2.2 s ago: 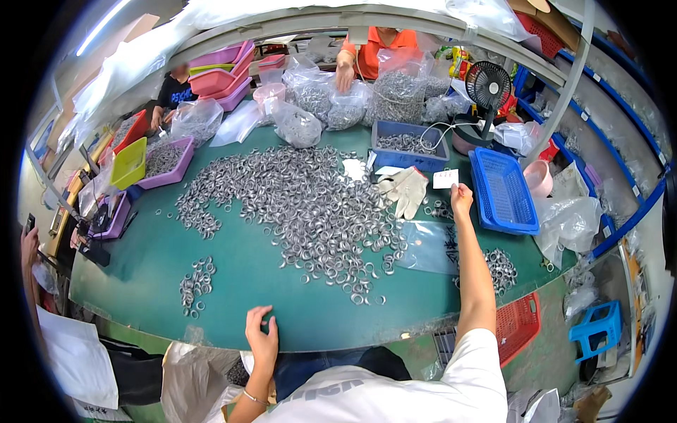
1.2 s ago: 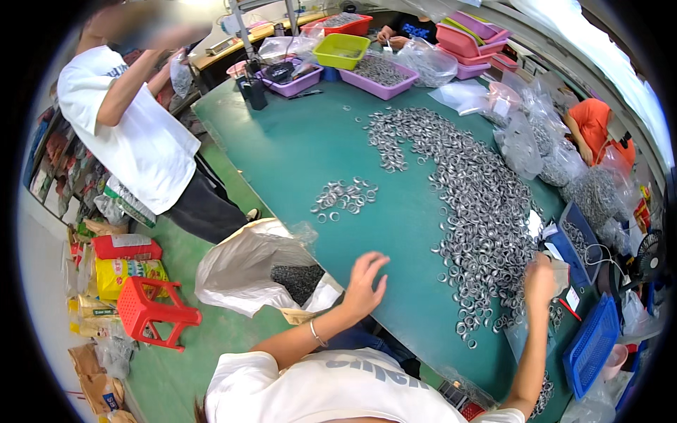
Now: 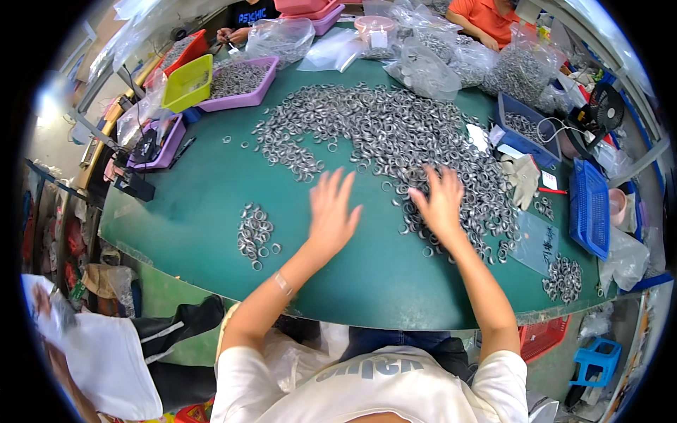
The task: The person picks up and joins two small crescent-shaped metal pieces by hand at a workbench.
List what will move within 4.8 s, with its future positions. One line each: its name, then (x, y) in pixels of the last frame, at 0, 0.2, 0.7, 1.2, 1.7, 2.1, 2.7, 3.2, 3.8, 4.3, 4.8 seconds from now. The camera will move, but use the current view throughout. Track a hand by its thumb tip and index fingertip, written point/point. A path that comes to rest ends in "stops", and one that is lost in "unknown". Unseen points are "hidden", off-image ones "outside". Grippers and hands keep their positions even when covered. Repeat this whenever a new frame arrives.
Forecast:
heap of metal rings: (436, 182) (420, 185) (417, 232) (425, 252) stops
small metal ring: hidden hidden hidden hidden (488, 287) (483, 267) (456, 312) (430, 307) (441, 309) (436, 314) (431, 318)
small metal ring: hidden hidden hidden hidden hidden hidden (476, 287) (472, 286) (468, 297) (457, 309) (437, 316)
left hand: (358, 208)/(351, 174) (407, 175)/(399, 150) (396, 244)/(403, 228) (403, 290)/(404, 267) (416, 309)/(424, 298) (419, 306)/(426, 294) (450, 323)/(458, 304) (433, 308)/(439, 299) (444, 314)/(449, 297) (445, 319)/(449, 306) (434, 315)/(440, 308)
right hand: (411, 192)/(427, 169) (407, 210)/(424, 183) (416, 271)/(411, 252) (473, 290)/(483, 272) (486, 304)/(491, 294) (485, 275)/(487, 270) (458, 320)/(456, 314) (473, 294)/(477, 287) (469, 298)/(469, 294) (460, 313)/(460, 308) (454, 294)/(456, 286)

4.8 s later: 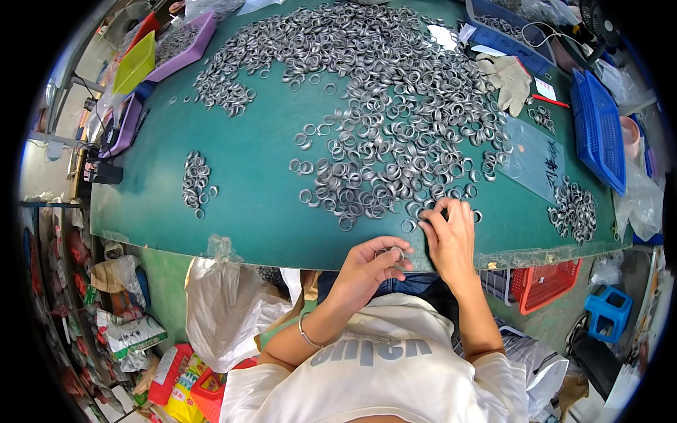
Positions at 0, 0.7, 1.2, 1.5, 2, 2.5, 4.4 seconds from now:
small metal ring: (397, 257) (399, 266) (383, 261) (381, 255) (385, 255) (390, 255) (373, 252)
small metal ring: (423, 216) (405, 247) (383, 260) hidden hidden hidden hidden
small metal ring: (408, 225) (408, 225) (412, 225) (409, 239) (396, 245) (391, 253) hidden
small metal ring: hidden hidden hidden hidden hidden (409, 187) (393, 239)
left hand: (398, 253)/(408, 244) (400, 247)/(416, 247) (388, 256)/(403, 243) (398, 254)/(403, 234) (387, 241)/(405, 235) (389, 246)/(402, 234) (385, 245)/(396, 229)
right hand: (430, 225)/(431, 214) (417, 253)/(415, 245) (415, 232)/(417, 220) (418, 242)/(409, 240) (407, 254)/(404, 244) (408, 192)/(413, 185) (407, 251)/(403, 238)

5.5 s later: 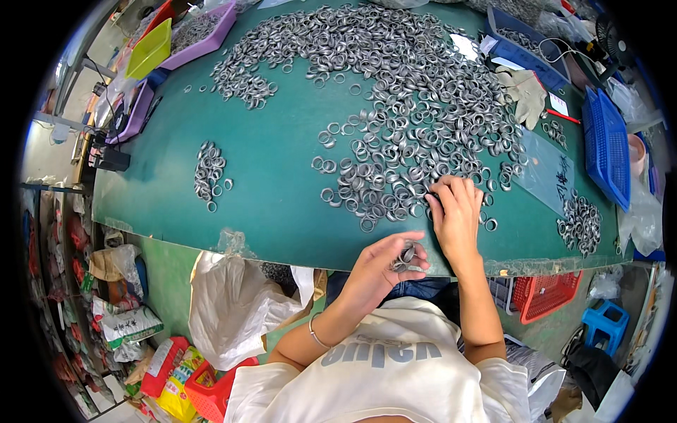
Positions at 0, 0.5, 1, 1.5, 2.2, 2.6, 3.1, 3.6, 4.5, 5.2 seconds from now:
small metal ring: (429, 192) (436, 192) (440, 192) (403, 241) (379, 245) (390, 255) (393, 260) (380, 254) (383, 246) (369, 262)
small metal ring: hidden hidden hidden hidden (415, 218) (400, 242) (407, 247) (382, 250) hidden hidden
small metal ring: hidden hidden hidden hidden hidden hidden hidden (409, 196) (398, 235) hidden
left hand: (401, 244)/(418, 234) (243, 198)/(244, 181) (224, 190)/(213, 172) (397, 246)/(415, 250) (387, 244)/(399, 226) (383, 237)/(410, 230) (390, 244)/(413, 234) (372, 236)/(388, 244) (394, 245)/(404, 228) (378, 241)/(389, 244)
right hand: (432, 197)/(434, 191) (437, 199)/(442, 195) (441, 197)/(445, 194) (409, 257)/(409, 251) (418, 220)/(416, 219) (412, 256)/(409, 243) (417, 246)/(408, 249) (420, 207)/(414, 192) (416, 251)/(409, 236) (432, 201)/(434, 195)

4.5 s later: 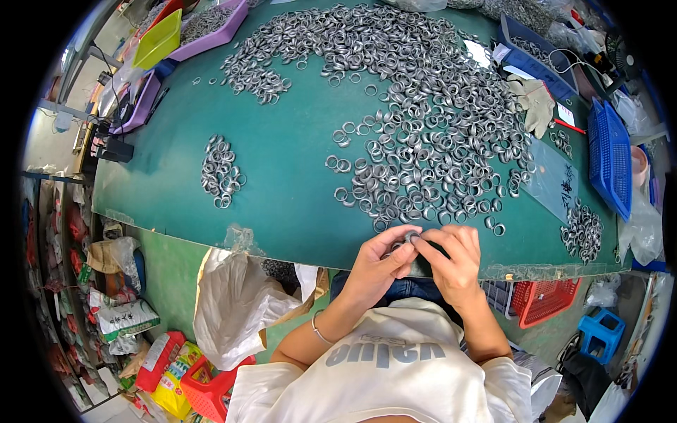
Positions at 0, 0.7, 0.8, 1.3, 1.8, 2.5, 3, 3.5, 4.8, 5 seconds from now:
small metal ring: (396, 247) (382, 263) (389, 259) (387, 248) (386, 254) (382, 255) (385, 246) (385, 251) (379, 259) (380, 256)
small metal ring: hidden (442, 194) (436, 207) (422, 239) (422, 248) (388, 245) hidden hidden hidden hidden
small metal ring: hidden hidden hidden hidden hidden (418, 199) (419, 236) (419, 241) (383, 253) hidden
small metal ring: hidden hidden hidden hidden hidden hidden hidden hidden (422, 205) (427, 220)
left hand: (407, 246)/(417, 230) (392, 242)/(403, 246) (397, 236)/(410, 241) (410, 249)/(414, 232) (411, 252)/(416, 247) (390, 238)/(401, 232) (409, 245)/(412, 228) (407, 247)/(410, 238) (384, 244)/(398, 239) (396, 242)/(405, 231)
right hand: (428, 253)/(423, 238) (444, 205)/(447, 198) (441, 217)/(443, 209) (433, 258)/(427, 243) (429, 253)/(426, 250) (427, 201)/(425, 192) (425, 242)/(420, 236) (425, 249)/(424, 245) (425, 212)/(431, 206) (438, 220)/(432, 223)

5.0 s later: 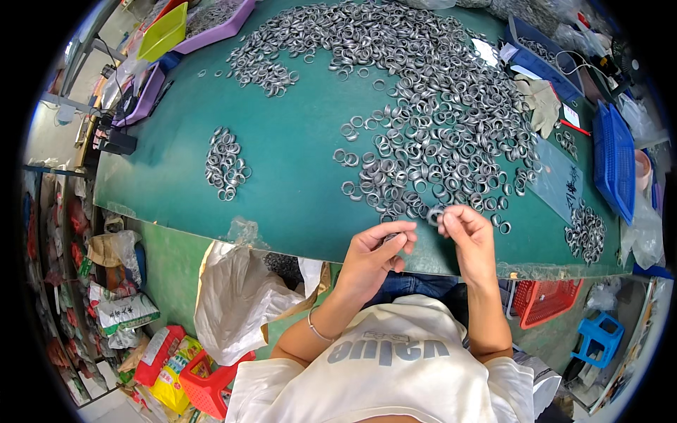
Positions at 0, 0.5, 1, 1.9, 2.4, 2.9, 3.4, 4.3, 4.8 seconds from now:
small metal ring: (435, 216) (427, 239) (419, 239) hidden hidden hidden hidden hidden hidden
small metal ring: hidden hidden hidden (425, 239) (420, 245) (397, 246) hidden hidden hidden
small metal ring: hidden hidden hidden hidden hidden hidden (436, 205) (415, 239) hidden
left hand: (403, 237)/(412, 227) (414, 242)/(421, 230) (408, 244)/(416, 227) (413, 245)/(417, 235) (411, 253)/(417, 234) (394, 236)/(410, 231) (395, 232)/(405, 227) (408, 244)/(414, 226) (396, 237)/(407, 231)
right hand: (445, 216)/(439, 219) (436, 247)/(435, 240) (436, 245)/(437, 231) (424, 252)/(424, 242) (428, 256)/(428, 246) (436, 224)/(439, 212) (434, 213)/(438, 211) (430, 244)/(434, 237) (436, 218)/(436, 217)

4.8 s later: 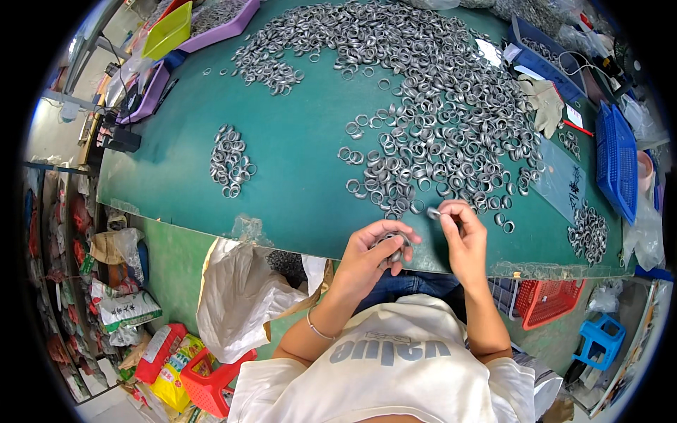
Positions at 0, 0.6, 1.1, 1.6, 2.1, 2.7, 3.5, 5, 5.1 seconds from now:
small metal ring: (390, 247) (389, 245) (388, 243) (261, 196) (230, 168) hidden hidden hidden hidden
small metal ring: (434, 213) (424, 241) (420, 238) hidden hidden hidden hidden hidden hidden
small metal ring: hidden hidden hidden (423, 208) (426, 209) (408, 249) hidden (381, 250) (378, 247)
left hand: (400, 235)/(411, 229) (413, 242)/(420, 231) (408, 243)/(414, 225) (279, 180)/(280, 171) (237, 162)/(234, 151) (409, 250)/(418, 235) (391, 247)/(403, 235) (385, 249)/(395, 233) (384, 246)/(393, 230)
right hand: (440, 217)/(439, 215) (434, 245)/(431, 240) (434, 240)/(435, 233) (425, 217)/(430, 210) (429, 218)/(432, 212) (422, 260)/(422, 252) (409, 195)/(420, 196) (412, 214)/(413, 204) (415, 214)/(416, 206)

